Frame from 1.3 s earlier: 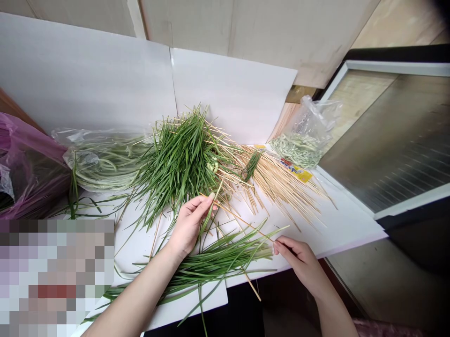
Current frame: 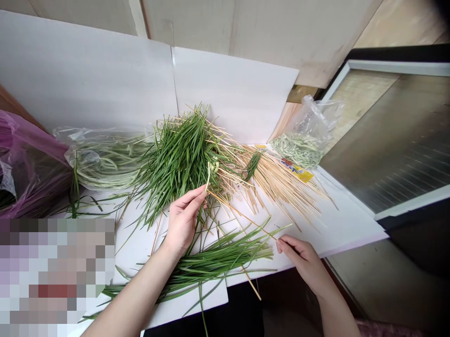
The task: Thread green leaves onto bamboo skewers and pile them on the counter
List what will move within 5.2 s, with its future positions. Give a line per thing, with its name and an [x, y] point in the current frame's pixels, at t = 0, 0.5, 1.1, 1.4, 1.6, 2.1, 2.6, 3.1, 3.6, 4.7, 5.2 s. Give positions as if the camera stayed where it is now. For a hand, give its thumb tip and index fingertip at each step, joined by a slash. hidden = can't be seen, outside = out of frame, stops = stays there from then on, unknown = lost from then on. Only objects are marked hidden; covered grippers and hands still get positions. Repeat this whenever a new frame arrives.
bamboo skewer with green leaves: [245, 217] [245, 217] [243, 218] [243, 219] [243, 220] [231, 220] [237, 215] [263, 199] [254, 142] hidden hidden
green chive leaf: [200, 219] [200, 219] [199, 220] [200, 222] [204, 225] [216, 243] [223, 241] [242, 229] hidden hidden hidden
left hand: [207, 195]/[206, 186] [208, 195]/[208, 188] [206, 193]/[205, 191] [208, 195]/[205, 194] [214, 199]/[211, 201] [240, 225]/[234, 228] [244, 235]/[241, 234] [243, 244]/[242, 229] [176, 200]/[183, 183] unknown
right hand: [279, 239]/[285, 255] [277, 239]/[283, 255] [277, 240]/[283, 255] [278, 240]/[283, 255] [276, 240]/[281, 255] [261, 241]/[265, 258] [270, 240]/[269, 253] [291, 231]/[285, 232] [283, 182]/[279, 185] [263, 162]/[265, 160] [270, 182]/[273, 182]

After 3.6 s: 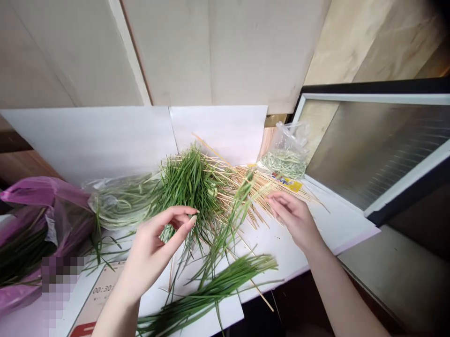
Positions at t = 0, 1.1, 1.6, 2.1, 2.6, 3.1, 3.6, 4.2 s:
bamboo skewer with green leaves: hidden hidden [266, 189] [288, 203] [287, 254] [287, 253] [283, 240] [244, 243]
green chive leaf: hidden hidden hidden hidden hidden hidden [232, 265] [212, 250]
right hand: [266, 201]/[265, 203] [255, 182]/[257, 179] [266, 197]/[269, 197] [286, 200]/[285, 201] [279, 228]/[273, 235] [278, 232]/[272, 241] [281, 235]/[275, 241] [255, 248]/[256, 262]

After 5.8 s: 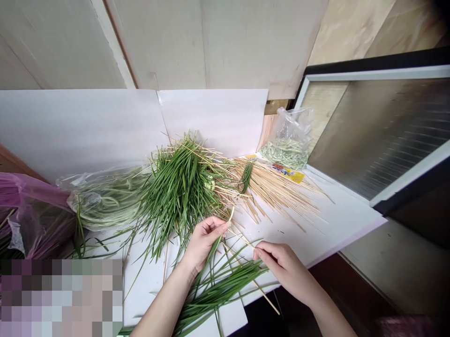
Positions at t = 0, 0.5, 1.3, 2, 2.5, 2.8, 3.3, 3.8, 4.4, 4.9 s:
bamboo skewer with green leaves: [247, 242] [248, 242] [245, 241] [242, 241] [237, 232] [235, 234] [268, 215] [307, 212] [309, 210] [258, 231]
green chive leaf: [212, 256] [212, 256] [214, 254] [226, 265] [226, 263] [230, 261] [253, 241] [278, 240] [286, 237] hidden
green chive leaf: hidden hidden hidden hidden [216, 248] [225, 259] [250, 244] hidden hidden hidden
green chive leaf: hidden hidden hidden hidden hidden hidden hidden hidden [230, 262] [210, 249]
left hand: [229, 224]/[226, 230] [230, 225]/[226, 229] [228, 223]/[225, 231] [251, 244]/[244, 248] [227, 220]/[223, 228] [247, 237]/[239, 243] [237, 257]/[247, 255] [235, 275]/[254, 280] [242, 253]/[243, 253] [222, 217]/[222, 216]
right hand: [258, 249]/[260, 265] [259, 250]/[260, 265] [255, 248]/[255, 263] [253, 249]/[250, 264] [263, 244]/[258, 257] [258, 246]/[254, 258] [288, 232]/[283, 243] [317, 226]/[315, 239] [320, 227]/[329, 248] [287, 241]/[293, 256]

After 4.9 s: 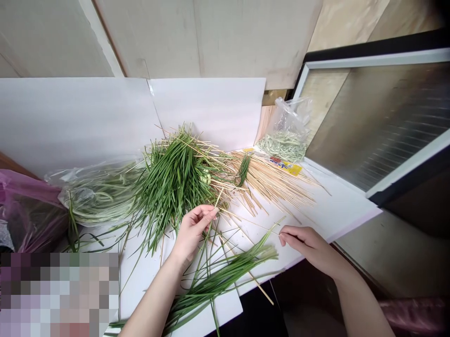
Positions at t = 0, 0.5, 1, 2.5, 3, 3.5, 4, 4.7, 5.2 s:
bamboo skewer with green leaves: [253, 224] [247, 226] [246, 226] [243, 226] [234, 230] [235, 232] [246, 238] [246, 239] [244, 234]
green chive leaf: [204, 242] [203, 244] [202, 244] [203, 245] [214, 254] [226, 259] hidden hidden hidden
green chive leaf: hidden hidden hidden hidden hidden hidden hidden [227, 263] [213, 257]
left hand: [216, 211]/[216, 210] [214, 209]/[213, 213] [214, 211]/[210, 214] [212, 209]/[211, 211] [236, 229]/[230, 230] [231, 219]/[242, 229] [249, 259]/[259, 253] [251, 257]/[259, 264] [232, 233]/[235, 228]
right hand: [282, 233]/[287, 248] [275, 236]/[282, 251] [274, 236]/[280, 251] [269, 236]/[276, 252] [258, 241]/[263, 257] [264, 241]/[271, 258] [276, 243]/[285, 261] stops

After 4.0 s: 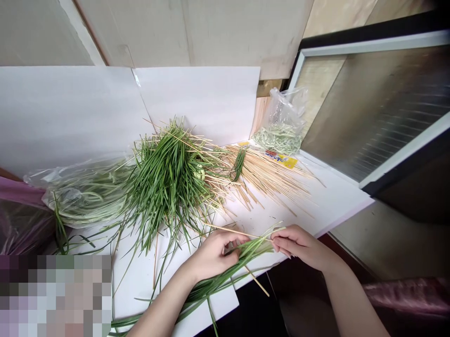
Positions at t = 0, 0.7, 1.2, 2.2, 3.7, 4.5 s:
bamboo skewer with green leaves: [240, 233] [241, 234] [239, 230] [244, 222] stops
green chive leaf: hidden [222, 259] [208, 254] [206, 246] [204, 243] [211, 246]
left hand: [244, 255]/[254, 248] [246, 252]/[254, 259] [226, 230]/[230, 223] [220, 214]/[218, 216] [211, 209]/[210, 211] [220, 214]/[217, 221]
right hand: [271, 238]/[280, 255] [269, 239]/[278, 255] [270, 236]/[278, 253] [270, 231]/[278, 246] [268, 231]/[274, 245] [265, 231]/[271, 246]

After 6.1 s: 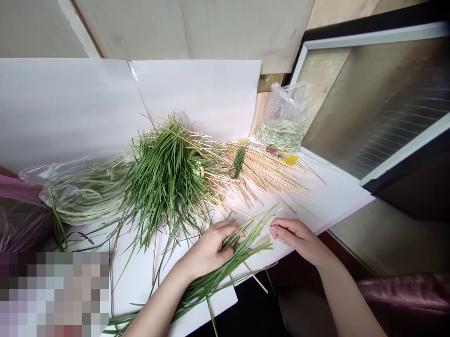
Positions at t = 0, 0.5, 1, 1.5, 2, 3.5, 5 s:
green chive leaf: hidden [225, 234] [210, 239] [203, 239] [203, 238] [207, 239] [225, 250]
left hand: [229, 248]/[247, 239] [227, 241]/[236, 218] [221, 211]/[226, 217] [213, 208]/[210, 201] [211, 206]/[210, 208] [215, 209]/[212, 213] [230, 230]/[232, 221]

